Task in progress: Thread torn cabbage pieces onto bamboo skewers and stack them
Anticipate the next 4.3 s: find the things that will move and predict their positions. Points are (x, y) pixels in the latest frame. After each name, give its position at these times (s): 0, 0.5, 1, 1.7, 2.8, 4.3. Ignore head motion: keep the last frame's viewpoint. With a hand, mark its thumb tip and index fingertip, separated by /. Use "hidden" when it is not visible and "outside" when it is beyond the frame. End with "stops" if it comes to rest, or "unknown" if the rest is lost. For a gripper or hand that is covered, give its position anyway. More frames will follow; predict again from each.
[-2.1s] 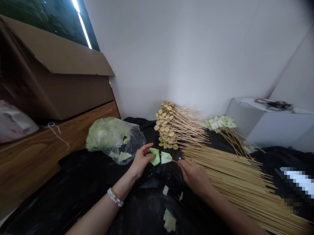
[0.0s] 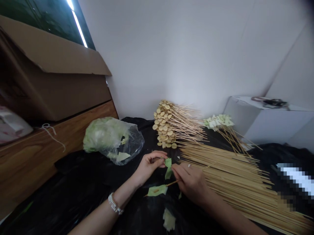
bamboo skewer with cabbage: (170, 184) (171, 185) (171, 182) (171, 161) stops
green cabbage piece: (168, 168) (168, 169) (170, 168) (156, 150) stops
left hand: (165, 160)/(167, 160) (168, 166)/(168, 157) (169, 168)/(171, 164) (157, 153)/(154, 151) (158, 152)/(155, 151) (156, 151)/(156, 150)
right hand: (176, 170)/(172, 170) (176, 169)/(173, 170) (177, 167)/(175, 170) (176, 164)/(177, 161) (180, 162)/(177, 161) (179, 163)/(175, 164)

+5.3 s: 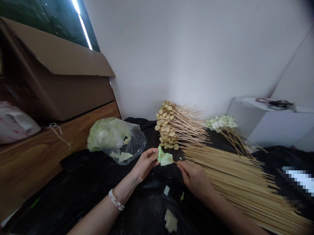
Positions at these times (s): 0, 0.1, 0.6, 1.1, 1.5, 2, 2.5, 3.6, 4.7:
bamboo skewer with cabbage: (174, 163) (175, 161) (170, 158) (174, 161) (174, 160) (174, 161) (173, 162) (180, 155) (177, 159)
green cabbage piece: (160, 153) (161, 152) (155, 147) (162, 153) (162, 153) (162, 154) (162, 156) (168, 148) (166, 153)
left hand: (161, 153)/(160, 152) (159, 151)/(160, 152) (155, 147)/(157, 148) (160, 151)/(163, 151) (151, 145)/(154, 144) (136, 135)/(139, 135) (124, 157)/(128, 150) (158, 150)/(154, 147) (160, 151)/(159, 149)
right hand: (180, 165)/(175, 166) (181, 164)/(176, 165) (180, 165)/(176, 164) (180, 165)/(175, 165) (181, 165)/(176, 164) (180, 166)/(177, 166) (181, 166)/(177, 167) (185, 159)/(182, 160) (183, 164)/(181, 163)

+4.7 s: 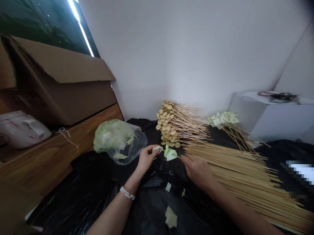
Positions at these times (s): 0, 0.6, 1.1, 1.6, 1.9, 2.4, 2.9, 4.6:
bamboo skewer with cabbage: (178, 157) (178, 156) (177, 158) (177, 157) (176, 158) (180, 139) (234, 122) hidden
green cabbage piece: (167, 151) (167, 151) (166, 153) (165, 151) (165, 152) (168, 133) hidden hidden
whitish cabbage piece: (158, 149) (159, 148) (158, 150) (159, 149) (159, 149) (161, 131) hidden hidden
left hand: (161, 150)/(160, 147) (158, 148)/(156, 147) (157, 150)/(155, 148) (159, 150)/(159, 144) (161, 151)/(160, 146) (156, 147)/(155, 142) stops
right hand: (184, 161)/(182, 161) (185, 160)/(181, 160) (184, 162)/(180, 161) (184, 161)/(179, 161) (183, 162)/(179, 160) (196, 146)/(192, 149) (241, 125)/(236, 125) unknown

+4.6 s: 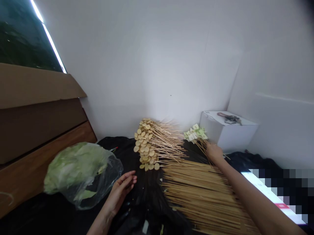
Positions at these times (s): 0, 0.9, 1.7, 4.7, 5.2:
left hand: (133, 176)/(134, 172) (134, 175)/(135, 171) (91, 179)/(95, 172) (91, 168)/(90, 164) (92, 179)/(89, 167)

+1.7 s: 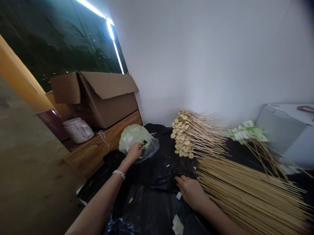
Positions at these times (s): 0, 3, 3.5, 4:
left hand: (141, 147)/(144, 144) (140, 141)/(140, 138) (141, 148)/(139, 140) (147, 143)/(145, 138)

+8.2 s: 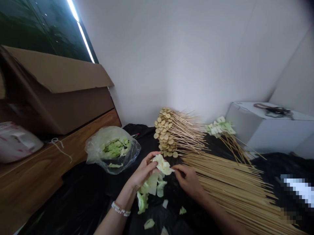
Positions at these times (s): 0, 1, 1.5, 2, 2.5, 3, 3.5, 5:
handful of torn cabbage leaves: (162, 166) (164, 170) (157, 167) (162, 172) (163, 171) (164, 171) (164, 172) (167, 173)
left hand: (158, 163)/(161, 153) (161, 171)/(164, 159) (151, 160)/(157, 153) (161, 178)/(163, 160) (163, 182)/(166, 162) (164, 182)/(166, 163) (164, 182)/(166, 162) (157, 169)/(163, 162)
right hand: (175, 170)/(170, 171) (171, 172)/(172, 177) (172, 175)/(176, 184) (165, 184)/(167, 171) (165, 182)/(167, 176) (168, 179)/(168, 172) (168, 179)/(166, 166) (173, 167)/(176, 168)

